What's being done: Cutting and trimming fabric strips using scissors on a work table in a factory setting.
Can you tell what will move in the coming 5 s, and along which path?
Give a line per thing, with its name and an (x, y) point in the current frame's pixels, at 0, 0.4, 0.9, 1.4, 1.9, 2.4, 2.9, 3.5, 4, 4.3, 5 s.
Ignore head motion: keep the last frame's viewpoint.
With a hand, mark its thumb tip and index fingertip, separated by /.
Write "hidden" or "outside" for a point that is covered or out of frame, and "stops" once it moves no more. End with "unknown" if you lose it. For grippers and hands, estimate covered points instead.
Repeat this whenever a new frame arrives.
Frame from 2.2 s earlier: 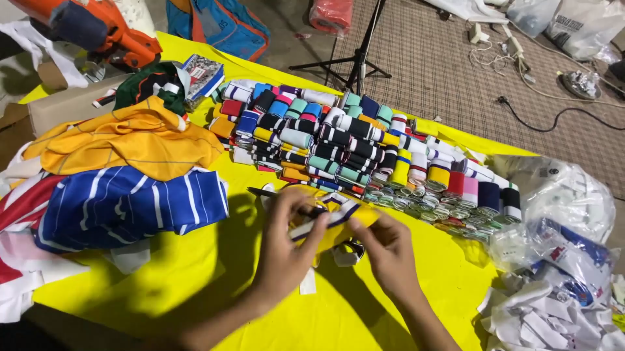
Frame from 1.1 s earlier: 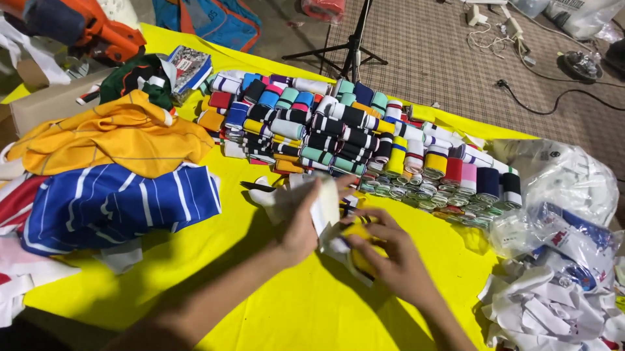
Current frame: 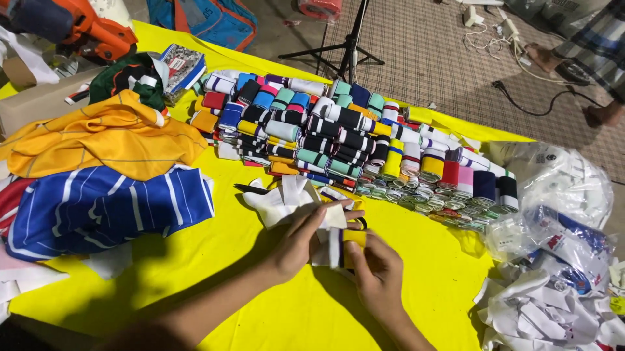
yellow fabric strip with purple and white stripes: (346, 244) (341, 247) (345, 243) (345, 244) (346, 245) (345, 244) (323, 231) (325, 221) (317, 223) (317, 234) (366, 245)
left hand: (323, 209)/(352, 199) (332, 218)/(363, 212) (345, 232)/(367, 219) (346, 233)/(367, 211) (348, 236)/(366, 206) (346, 214)/(372, 200) (304, 139)/(323, 134) (272, 148)/(288, 133) (253, 155)/(263, 133) (283, 192)/(299, 163) (363, 227)/(396, 215)
right hand: (349, 243)/(345, 252) (340, 242)/(333, 236) (341, 237)/(342, 239) (343, 238)/(345, 238) (344, 238)/(351, 244) (345, 244)/(350, 234) (340, 311)/(332, 325) (372, 282)/(364, 280) (370, 279)/(366, 279) (365, 258)/(369, 255) (366, 209)/(368, 201)

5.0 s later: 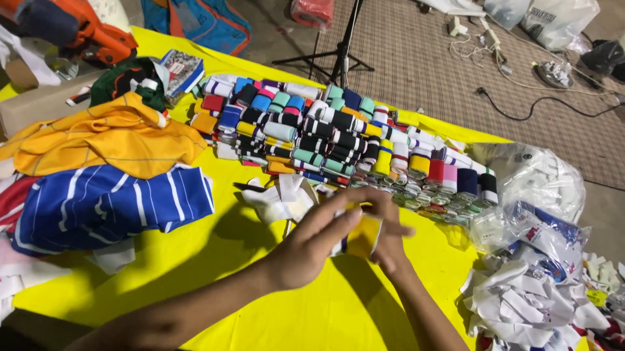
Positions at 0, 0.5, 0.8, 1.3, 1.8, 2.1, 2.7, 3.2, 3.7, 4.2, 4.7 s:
yellow fabric strip with purple and white stripes: (359, 235) (348, 247) (342, 248) (348, 242) (345, 254) (332, 243) stops
left hand: (357, 212)/(386, 203) (349, 234)/(370, 220) (345, 236)/(364, 214) (330, 250)/(345, 216) (341, 260)/(353, 257) (335, 256)/(314, 250) (331, 207)/(333, 199) (334, 204)/(332, 202) (333, 207)/(334, 203) (328, 207)/(337, 205) (330, 205)/(336, 195)
right hand: (359, 204)/(360, 198) (341, 271)/(333, 242) (340, 252)/(333, 243) (361, 239)/(354, 242) (378, 195)/(373, 208) (349, 209)/(351, 220) (342, 214)/(338, 210) (346, 208)/(339, 221) (345, 210)/(342, 206) (348, 212)/(342, 207) (344, 211)/(341, 201)

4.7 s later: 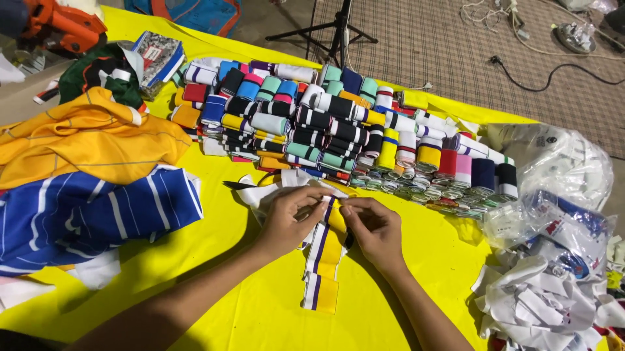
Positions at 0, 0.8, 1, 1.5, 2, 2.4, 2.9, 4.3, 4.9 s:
yellow fabric strip with purple and white stripes: (326, 249) (327, 252) (328, 253) (327, 253) (327, 252) (328, 247) (325, 243) (331, 232) (329, 231)
left hand: (328, 205)/(334, 193) (324, 205)/(333, 208) (330, 211)/(336, 201) (330, 210)/(338, 199) (327, 212)/(336, 205) (328, 209)/(336, 197) (325, 211)/(334, 203) (328, 212)/(336, 194) (330, 214)/(336, 191)

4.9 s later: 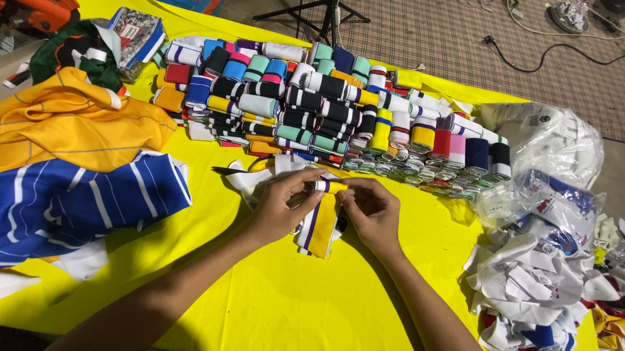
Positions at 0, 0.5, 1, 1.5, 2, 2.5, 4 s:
yellow fabric strip with purple and white stripes: (321, 214) (319, 214) (322, 210) (322, 209) (324, 206) (324, 202) (334, 194)
left hand: (322, 196)/(327, 174) (315, 190)/(326, 180) (320, 193)/(330, 174) (314, 186)/(327, 174) (321, 196)/(327, 179) (317, 186)/(325, 173) (322, 206)/(323, 164)
right hand: (340, 196)/(343, 183) (334, 199)/(336, 188) (339, 197)/(344, 181) (343, 196)/(345, 181) (344, 191)/(348, 175) (343, 194)/(341, 173) (352, 188)/(352, 173)

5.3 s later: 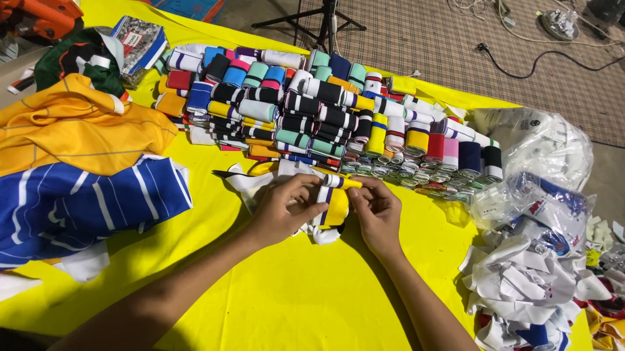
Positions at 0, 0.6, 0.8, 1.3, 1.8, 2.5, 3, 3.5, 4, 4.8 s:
yellow fabric strip with purple and white stripes: (334, 198) (327, 204) stops
left hand: (326, 207)/(321, 188) (312, 194)/(325, 183) (311, 197)/(322, 185) (313, 195)/(325, 185) (321, 202)/(327, 186) (319, 200)/(324, 181) (319, 200)/(325, 182) (319, 203)/(323, 178) (311, 193)/(316, 190) (319, 201)/(320, 190)
right hand: (352, 191)/(351, 178) (340, 195)/(335, 182) (340, 196)/(334, 182) (343, 195)/(335, 180) (338, 197)/(331, 185) (333, 202)/(335, 179) (333, 200)/(337, 180) (334, 202)/(335, 198) (325, 210)/(329, 207) (333, 203)/(338, 198)

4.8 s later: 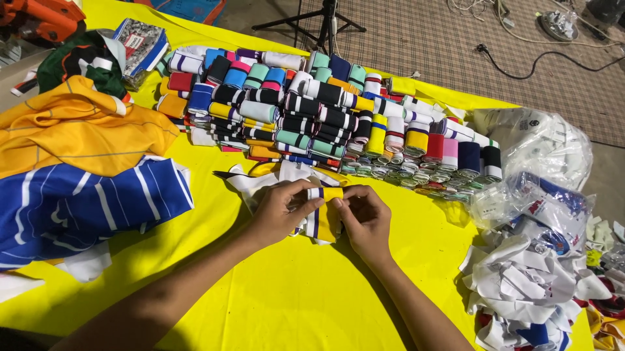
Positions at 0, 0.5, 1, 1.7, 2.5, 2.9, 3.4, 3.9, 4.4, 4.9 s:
yellow fabric strip with purple and white stripes: (324, 207) (325, 211) (326, 211) (321, 208) (322, 205) (336, 197) (333, 198) (324, 201) stops
left hand: (320, 202)/(321, 191) (323, 208)/(326, 199) (326, 206)/(320, 212) (325, 198)/(321, 206) (315, 198)/(324, 185) (325, 213)/(329, 189) (320, 212)/(323, 186) (319, 197)/(320, 187) (317, 202)/(324, 188) (318, 202)/(325, 184)
right hand: (334, 204)/(339, 199) (336, 199)/(339, 199) (341, 197)/(343, 197) (329, 205)/(331, 194) (332, 203)/(332, 190) (355, 189)/(361, 177) (351, 193)/(357, 178) (337, 202)/(342, 188) (331, 206)/(333, 197) (332, 204)/(336, 190)

